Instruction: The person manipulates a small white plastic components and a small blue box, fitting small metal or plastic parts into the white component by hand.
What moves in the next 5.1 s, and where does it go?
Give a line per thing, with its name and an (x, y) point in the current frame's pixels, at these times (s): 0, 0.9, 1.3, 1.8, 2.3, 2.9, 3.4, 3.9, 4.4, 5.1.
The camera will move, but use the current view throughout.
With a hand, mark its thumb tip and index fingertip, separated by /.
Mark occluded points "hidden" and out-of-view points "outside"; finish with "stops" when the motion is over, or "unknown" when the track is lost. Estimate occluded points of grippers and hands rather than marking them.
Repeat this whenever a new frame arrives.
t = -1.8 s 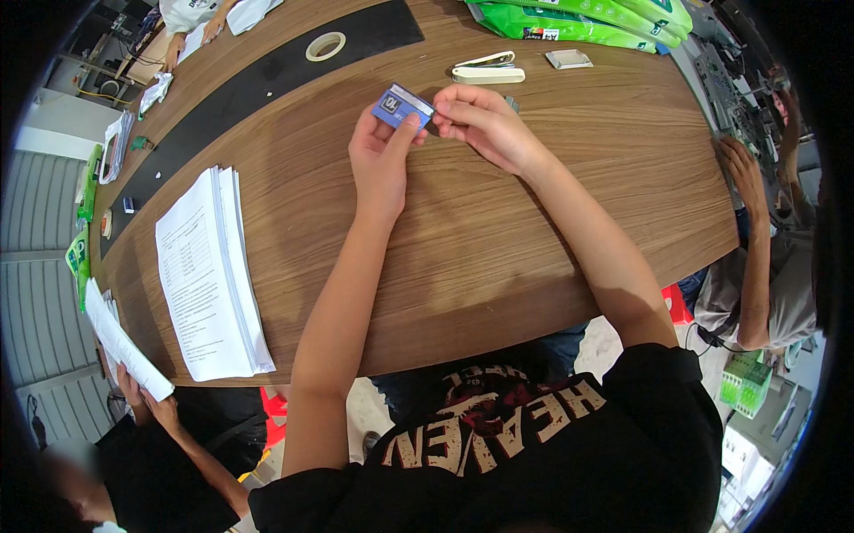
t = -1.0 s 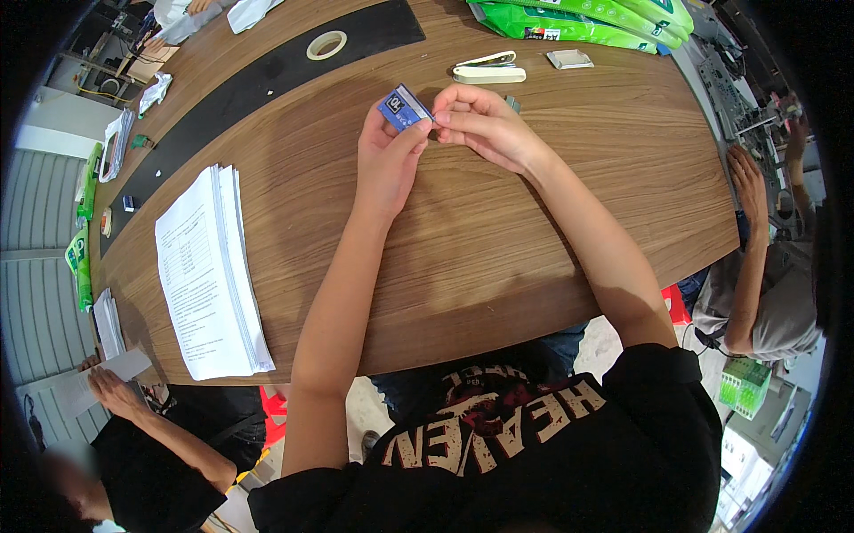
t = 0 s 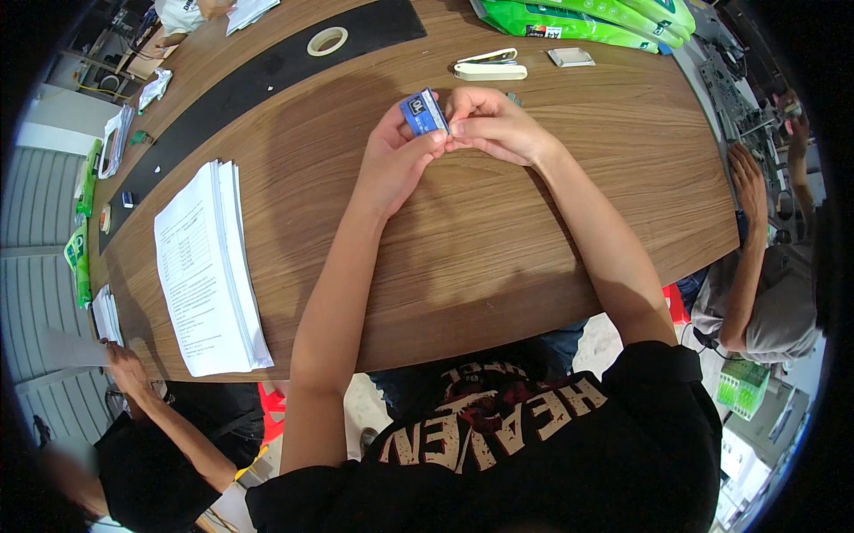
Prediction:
small blue staple box: (424, 115) (420, 117) (418, 111) (417, 110) (421, 113) (408, 105) (418, 105) (436, 107) (421, 109) (433, 104)
left hand: (441, 132)/(434, 97) (439, 134)/(428, 104) (433, 128)/(425, 103) (434, 128)/(429, 97) (442, 135)/(433, 95) (426, 117)/(412, 85) (382, 97)/(420, 85) (411, 101)/(426, 94) (394, 100)/(410, 110) (412, 108)/(419, 102)
right hand: (454, 126)/(462, 126) (452, 130)/(455, 127) (450, 123)/(447, 125) (450, 121)/(442, 124) (447, 128)/(437, 126) (444, 113)/(428, 111) (446, 95)/(434, 103) (446, 88)/(437, 108) (439, 99)/(438, 114) (448, 85)/(442, 97)

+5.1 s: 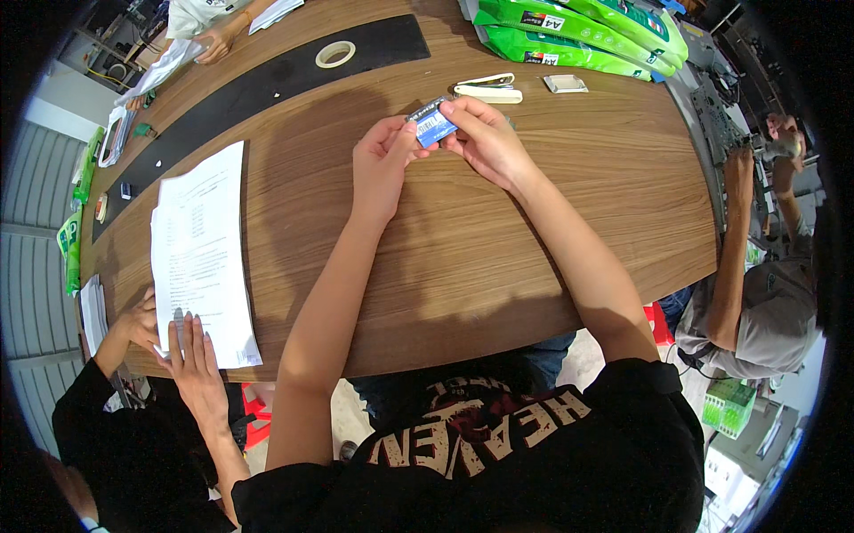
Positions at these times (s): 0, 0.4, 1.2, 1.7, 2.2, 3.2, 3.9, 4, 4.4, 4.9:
small blue staple box: (431, 123) (428, 124) (425, 125) (419, 112) (423, 110) (417, 116) (418, 117) (417, 117) stops
left hand: (411, 125)/(418, 120) (420, 132)/(413, 120) (408, 124)/(414, 120) (399, 122)/(406, 113) (403, 120)/(406, 101) (419, 127)/(403, 101) (419, 127)/(395, 94) (419, 128)/(394, 95) (417, 129)/(398, 99) (412, 124)/(394, 103)
right hand: (447, 105)/(440, 116) (433, 122)/(431, 123) (444, 120)/(429, 127) (447, 112)/(433, 108) (454, 104)/(435, 98) (441, 120)/(425, 96) (433, 131)/(424, 91) (432, 132)/(423, 93) (432, 135)/(422, 101) (422, 138)/(412, 113)

